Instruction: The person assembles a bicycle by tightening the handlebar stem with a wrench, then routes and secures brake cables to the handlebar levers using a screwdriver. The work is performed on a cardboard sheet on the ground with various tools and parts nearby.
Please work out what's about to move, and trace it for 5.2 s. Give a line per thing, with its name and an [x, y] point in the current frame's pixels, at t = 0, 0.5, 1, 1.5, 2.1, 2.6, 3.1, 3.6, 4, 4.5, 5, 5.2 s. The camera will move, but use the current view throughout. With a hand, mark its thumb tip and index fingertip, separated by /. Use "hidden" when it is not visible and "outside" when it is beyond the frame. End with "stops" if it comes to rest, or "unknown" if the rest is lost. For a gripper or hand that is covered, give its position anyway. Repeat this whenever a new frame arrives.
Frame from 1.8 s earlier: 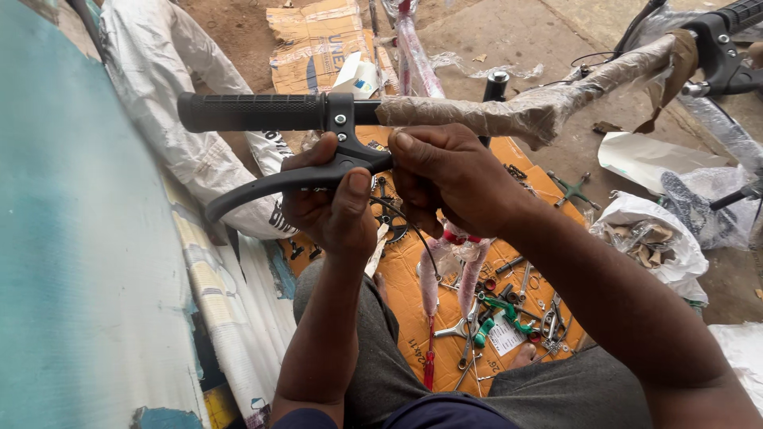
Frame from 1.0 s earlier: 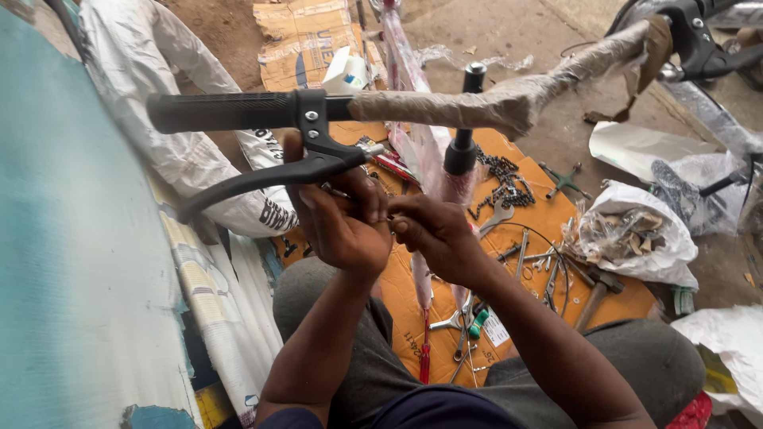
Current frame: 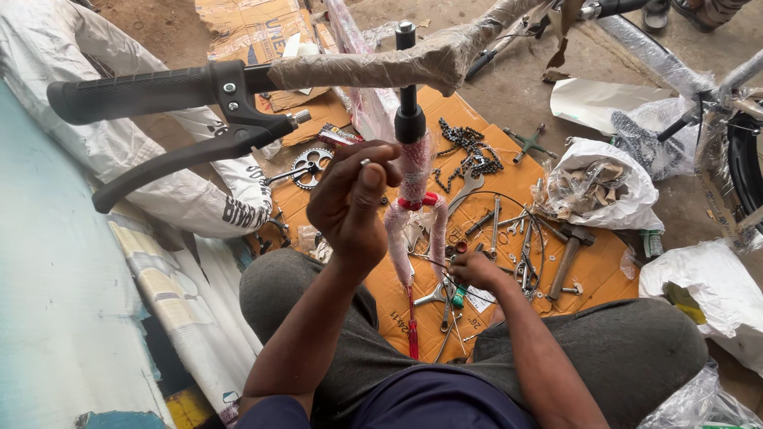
wrapped handlebar with black grips, brake levers and fork: [439, 64] [439, 64] [439, 64] [439, 64] [439, 64] [439, 64] [439, 64] [439, 64] [454, 58] outside [674, 36] [668, 22]
thin silver inner brake cable: [399, 214] [490, 186] [511, 192] [537, 215] [593, 210] [599, 195] [537, 210] [593, 209] [592, 195] outside outside [742, 150]
black brake cable housing: [451, 292] [458, 321] [458, 321] [458, 321] [458, 321] [458, 321] [458, 321] [458, 321] [458, 321] hidden hidden hidden
left hand: [370, 170]/[383, 155] [490, 191]/[495, 176] [506, 200]/[510, 179] [511, 218]/[509, 209] [516, 226]/[509, 219] [504, 210]/[498, 208] [462, 236]/[458, 238] [339, 171]/[332, 151] [238, 149]/[204, 57] [523, 6]/outside outside outside
right hand: [450, 269]/[452, 273] [457, 237]/[453, 208] [511, 216]/[504, 196] [594, 178]/[579, 185] outside/[743, 189] [731, 201]/[704, 201] [555, 200]/[539, 192] [536, 207]/[529, 191] [548, 203]/[528, 186] [693, 137]/[682, 114] outside [712, 69]/[739, 44]

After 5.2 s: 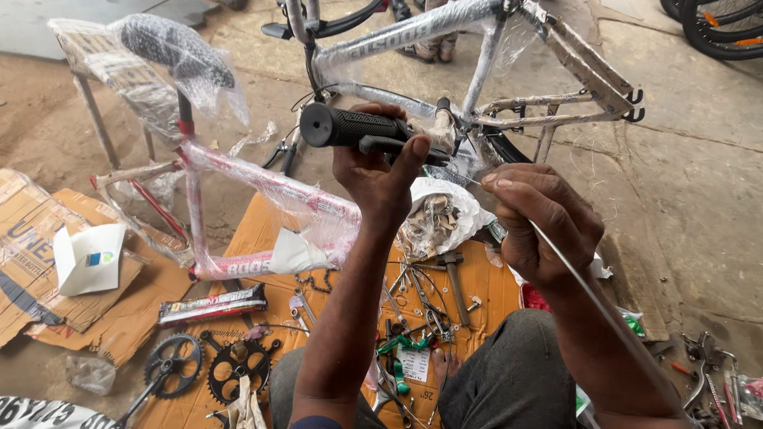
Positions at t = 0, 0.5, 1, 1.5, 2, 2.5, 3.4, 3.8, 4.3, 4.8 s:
wrapped handlebar with black grips, brake levers and fork: [439, 138] [437, 140] [440, 138] [442, 136] [406, 155] [374, 194] [342, 226] [347, 218] stops
thin silver inner brake cable: [558, 253] [552, 274] [546, 285] [495, 231] [422, 172] [286, 271] [234, 383] [293, 287] [258, 391] [290, 306]
left hand: [421, 141]/[381, 110] [409, 138]/[376, 112] [408, 137]/[371, 109] [409, 146]/[374, 116] [315, 203]/[278, 159] [173, 346]/[119, 276] [196, 394]/[202, 365] [236, 355]/[229, 353] [243, 347]/[191, 325] [248, 349]/[177, 333]
right hand: [503, 201]/[507, 183] [465, 180]/[471, 167] [454, 173]/[461, 163] [430, 173]/[433, 137] [485, 162]/[480, 162] [339, 235]/[330, 202] [257, 322]/[247, 303] [337, 249]/[326, 241] [269, 414]/[252, 409] [281, 423]/[268, 405]

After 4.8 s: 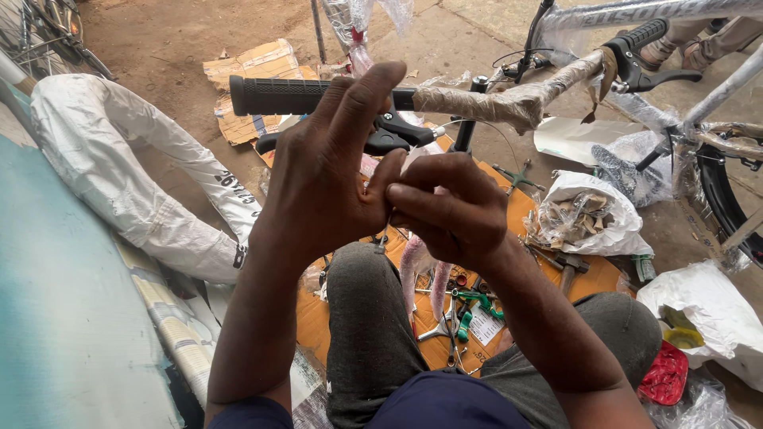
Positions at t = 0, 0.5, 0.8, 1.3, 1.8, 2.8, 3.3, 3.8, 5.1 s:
wrapped handlebar with black grips, brake levers and fork: [520, 106] [524, 106] [520, 106] [524, 106] [523, 101] [519, 102] [486, 112] [473, 111] [391, 103]
thin silver inner brake cable: [447, 124] [460, 119] [455, 121] [458, 126] [461, 118] [458, 118] [405, 139] [406, 154] hidden
left hand: [399, 147]/[390, 74] [388, 115]/[387, 66] [372, 126]/[387, 91] [392, 164]/[394, 131] [403, 149]/[401, 128] [399, 150]/[394, 129] [347, 172]/[342, 157] [319, 189]/[312, 173] [375, 191]/[349, 178]
right hand: [389, 215]/[393, 189] [387, 218]/[376, 204] [394, 209]/[399, 206] [399, 178]/[416, 196] [402, 165]/[412, 184] [390, 156]/[413, 164] [403, 152]/[407, 130] [431, 135]/[425, 142] [517, 223]/[518, 218]

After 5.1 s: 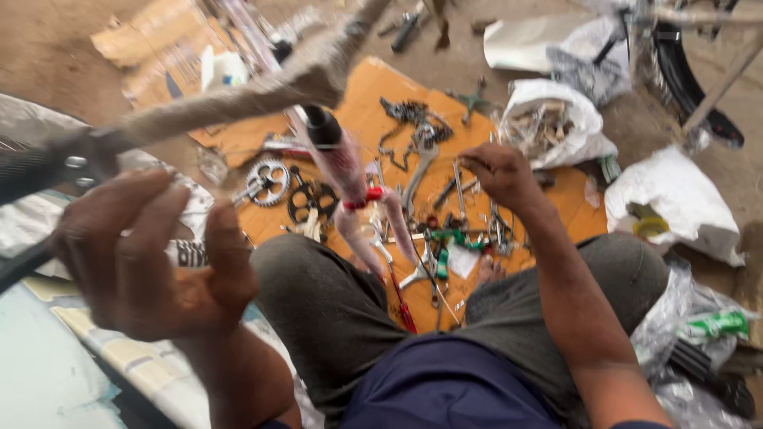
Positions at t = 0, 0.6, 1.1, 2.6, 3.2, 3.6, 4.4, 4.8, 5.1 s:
black brake cable housing: [439, 292] [439, 292] [439, 292] [429, 242] [449, 209] [517, 121] [595, 19] [568, 107] [624, 106]
small silver cable ferrule: hidden hidden [474, 171] [438, 121] [438, 137] [457, 136] [464, 139] [476, 155] [476, 152]
left hand: [233, 193]/[199, 185] [468, 184]/[466, 171] [456, 178]/[455, 178] [430, 135]/[433, 123] [432, 144]/[435, 138] [452, 148]/[456, 139] [464, 158]/[470, 149] stops
right hand: [464, 162]/[464, 156] [472, 183]/[471, 180] [479, 180]/[478, 174] [419, 224]/[422, 228] [443, 204]/[445, 205] [510, 135]/[496, 139] [488, 156]/[479, 153] [494, 146]/[490, 139] [493, 147]/[492, 138]

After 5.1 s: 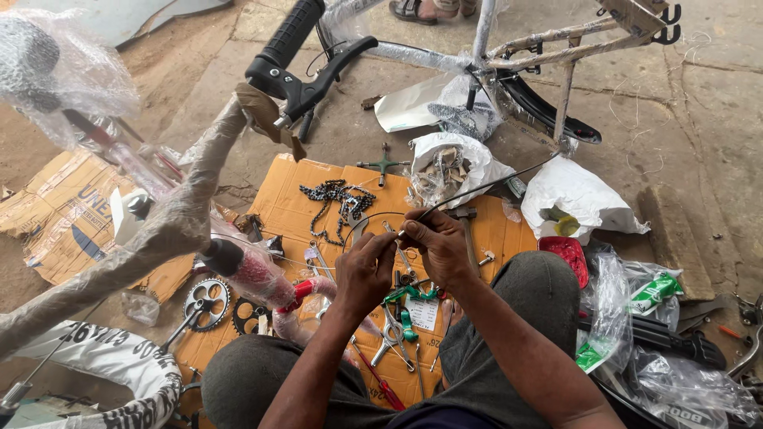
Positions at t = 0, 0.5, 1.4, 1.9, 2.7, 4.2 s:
thin silver inner brake cable: [69, 334] [69, 334] [69, 334] [69, 334] [69, 334] [359, 221]
black brake cable housing: [489, 185] [458, 191] [475, 183] [541, 179] [492, 181] [493, 178]
small silver cable ferrule: [399, 234] [400, 234] [398, 233] [406, 230] [402, 233] [431, 189]
left hand: [394, 244]/[394, 237] [396, 245]/[396, 240] [396, 240]/[394, 233] [400, 241]/[401, 234] [400, 241]/[399, 235] [273, 246]/[270, 220]
right hand: [413, 223]/[410, 216] [412, 223]/[408, 217] [409, 222]/[405, 216] [422, 217]/[418, 213] [413, 224]/[409, 221] [454, 179]/[451, 176]

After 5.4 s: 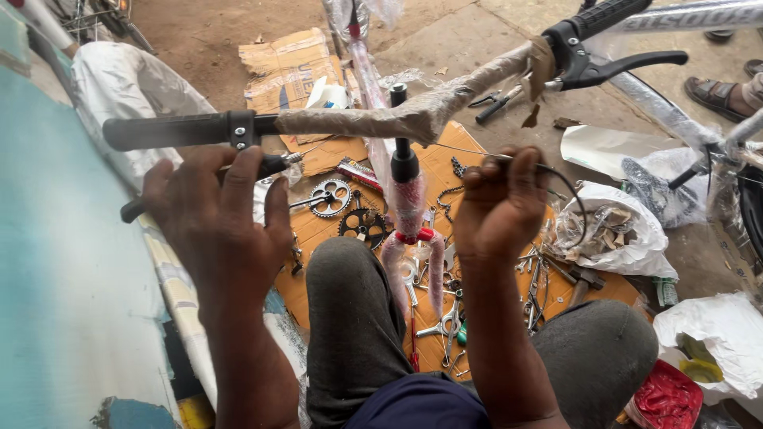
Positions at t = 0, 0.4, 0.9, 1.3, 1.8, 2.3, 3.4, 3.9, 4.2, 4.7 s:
wrapped handlebar with black grips, brake levers and fork: [420, 118] [390, 121] [393, 117] [403, 122] [400, 118] [396, 123] [368, 114] stops
thin silver inner brake cable: [453, 148] [415, 155] [431, 213] [440, 143] [302, 157] [503, 148] [513, 176] [513, 176] hidden hidden
black brake cable housing: [570, 188] [555, 172] [558, 181] [607, 200] [425, 157] [384, 149] [408, 162] stops
small silver cable ferrule: [498, 156] [506, 174] [516, 198] [506, 153] [305, 158] hidden hidden hidden hidden hidden
left hand: [284, 176]/[256, 154] [281, 170]/[275, 155] [320, 166]/[313, 164] [352, 158]/[341, 151] [287, 166]/[269, 161] [260, 182]/[263, 177] [417, 182]/[404, 174] [541, 228]/[533, 224] [534, 234]/[524, 232] [548, 237]/[540, 224]
right hand: [533, 156]/[521, 152] [506, 159]/[494, 161] [550, 192]/[536, 186] [531, 156]/[523, 149] [328, 157]/[323, 149] [288, 164]/[280, 161] [470, 314]/[471, 310] [479, 355]/[473, 351] [475, 362]/[471, 357] [523, 257]/[525, 259]

